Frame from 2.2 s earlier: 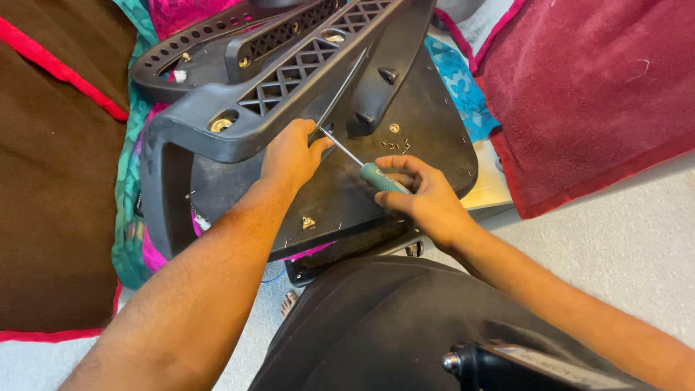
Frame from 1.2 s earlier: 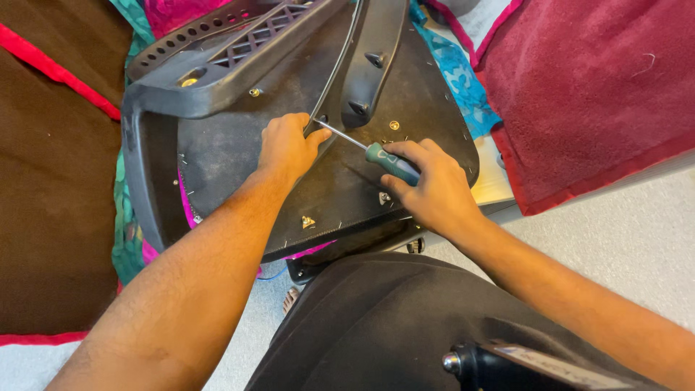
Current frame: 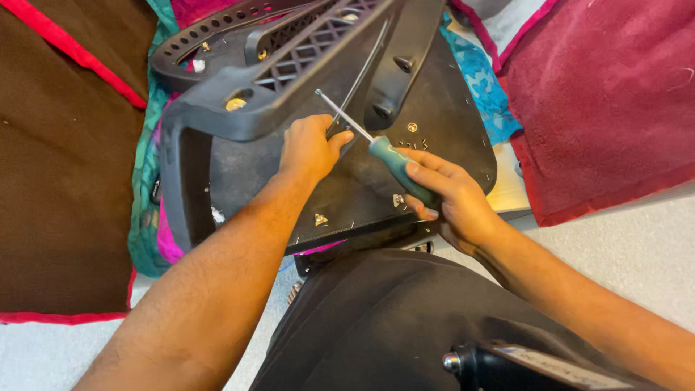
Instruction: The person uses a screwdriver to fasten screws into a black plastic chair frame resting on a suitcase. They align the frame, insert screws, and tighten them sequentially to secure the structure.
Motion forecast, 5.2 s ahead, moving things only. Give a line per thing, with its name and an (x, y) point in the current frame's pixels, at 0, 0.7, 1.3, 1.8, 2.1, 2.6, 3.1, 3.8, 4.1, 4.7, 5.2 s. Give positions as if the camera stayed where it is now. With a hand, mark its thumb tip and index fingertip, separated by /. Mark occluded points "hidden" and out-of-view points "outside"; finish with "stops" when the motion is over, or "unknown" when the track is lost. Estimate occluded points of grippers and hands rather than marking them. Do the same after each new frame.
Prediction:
teal-handled screwdriver: (381, 149) (395, 166) (399, 163) stops
right hand: (411, 165)/(390, 152) (418, 178)/(403, 169) (436, 163)/(409, 173) (437, 163)/(412, 176) (436, 163)/(411, 175) (436, 165)/(412, 176) (418, 187)/(417, 155) (416, 181)/(418, 169) (413, 173)/(421, 143) (418, 168)/(403, 156) (420, 173)/(411, 168)

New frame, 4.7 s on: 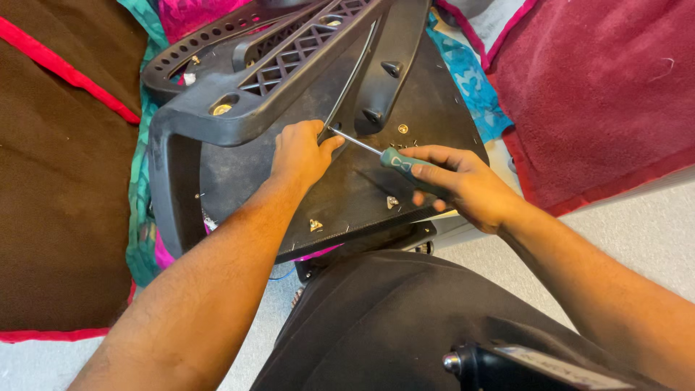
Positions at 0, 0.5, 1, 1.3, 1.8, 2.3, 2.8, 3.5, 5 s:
teal-handled screwdriver: (392, 159) (394, 162) (397, 160) (389, 163) (395, 167) (347, 119) (348, 111) (388, 126) (419, 87)
black plastic armrest frame: (292, 87) (294, 89) (294, 90) (283, 84) (292, 88) (307, 82) (305, 77) (307, 78) (327, 93)
left hand: (341, 140)/(324, 141) (343, 140)/(322, 142) (343, 140)/(323, 142) (342, 138)/(322, 139) (341, 139)/(321, 140) (332, 139)/(327, 137) (334, 136)/(328, 135) (346, 137)/(327, 130) (343, 158)/(324, 116)
right hand: (412, 171)/(397, 159) (414, 175)/(405, 171) (418, 188)/(405, 160) (408, 181)/(396, 164) (408, 190)/(409, 168) (331, 131)/(341, 127) (333, 125)/(339, 128) (379, 143)/(384, 139) (389, 94)/(402, 95)

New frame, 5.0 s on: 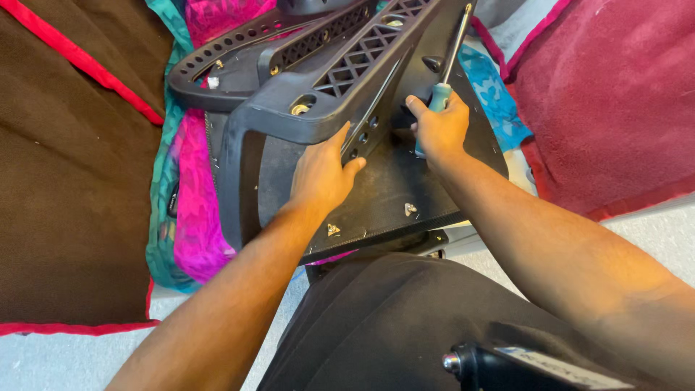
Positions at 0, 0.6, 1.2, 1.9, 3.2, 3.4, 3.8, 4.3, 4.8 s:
teal-handled screwdriver: (441, 92) (435, 82) (423, 66) (402, 187) (393, 184) stops
black plastic armrest frame: (350, 96) (335, 87) (331, 90) (300, 100) (333, 94) (331, 92) stops
left hand: (363, 161)/(346, 119) (254, 147)/(266, 126) (318, 222)/(325, 175) (321, 198)/(336, 176) (317, 198)/(326, 170) stops
right hand: (411, 98)/(424, 100) (405, 90)/(421, 92) (395, 78)/(412, 75) (417, 214)/(408, 180) (411, 206)/(392, 176) (411, 207)/(403, 176) (415, 213)/(396, 180) (409, 203)/(407, 176) (412, 191)/(405, 172)

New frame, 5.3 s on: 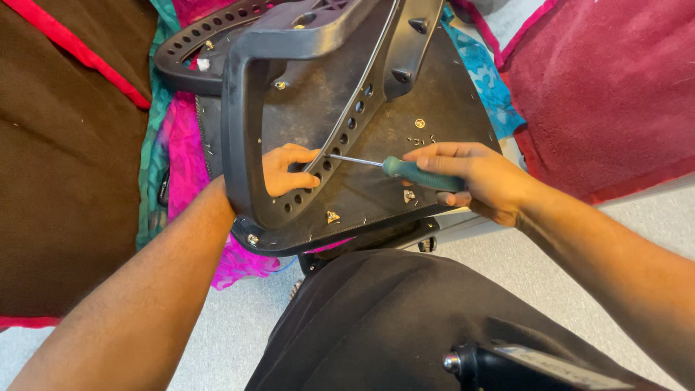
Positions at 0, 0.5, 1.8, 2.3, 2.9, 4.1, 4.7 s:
teal-handled screwdriver: (394, 167) (393, 163) (394, 161) (399, 152) (399, 147) (409, 143) (441, 119)
right hand: (418, 162)/(404, 163) (415, 170)/(421, 159) (418, 173)/(416, 150) (415, 166)/(424, 126) (451, 138)/(456, 114) (459, 136)/(473, 109) (496, 99)/(528, 66)

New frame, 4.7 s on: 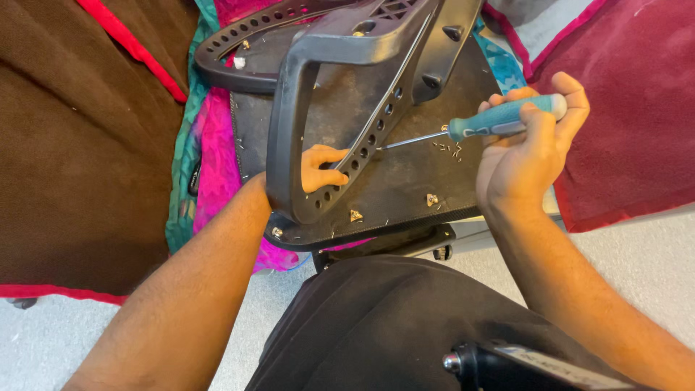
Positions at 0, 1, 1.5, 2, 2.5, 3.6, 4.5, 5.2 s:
teal-handled screwdriver: (471, 127) (483, 137) (425, 191) (346, 176) (381, 191) (491, 134) (452, 123) (446, 122)
black plastic armrest frame: (367, 74) (367, 76) (378, 69) (358, 67) (322, 73) (368, 80) (361, 80) (361, 78)
left hand: (342, 181)/(352, 156) (339, 193)/(358, 173) (363, 163)/(377, 142) (328, 102)/(345, 115) (206, 43)/(265, 50) (304, 104)/(311, 117) (404, 202)/(411, 169) (405, 202)/(411, 169)
right hand: (530, 110)/(565, 79) (540, 113)/(553, 107) (421, 131)/(417, 116) (317, 198)/(321, 143) (359, 203)/(334, 155) (504, 72)/(502, 59) (463, 103)/(470, 76) (443, 116)/(469, 77)

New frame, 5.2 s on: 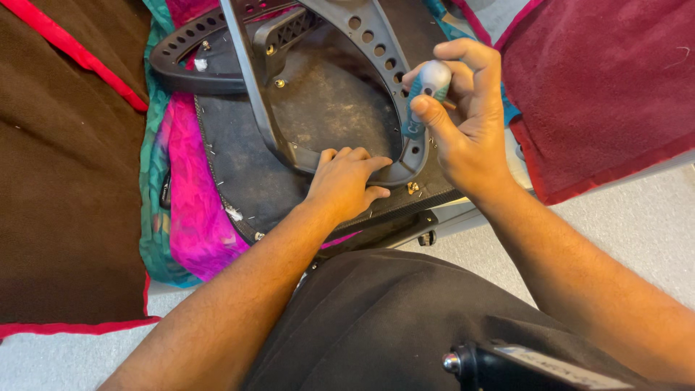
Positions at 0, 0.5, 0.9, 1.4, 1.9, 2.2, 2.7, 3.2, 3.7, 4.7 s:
right hand: (416, 106)/(438, 65) (402, 114)/(424, 65) (408, 105)/(428, 62) (435, 91)/(434, 51) (430, 89)/(443, 50) (429, 97)/(430, 54) (414, 95)/(423, 55) (425, 97)/(434, 54) (420, 98)/(435, 53) (416, 97)/(431, 47)

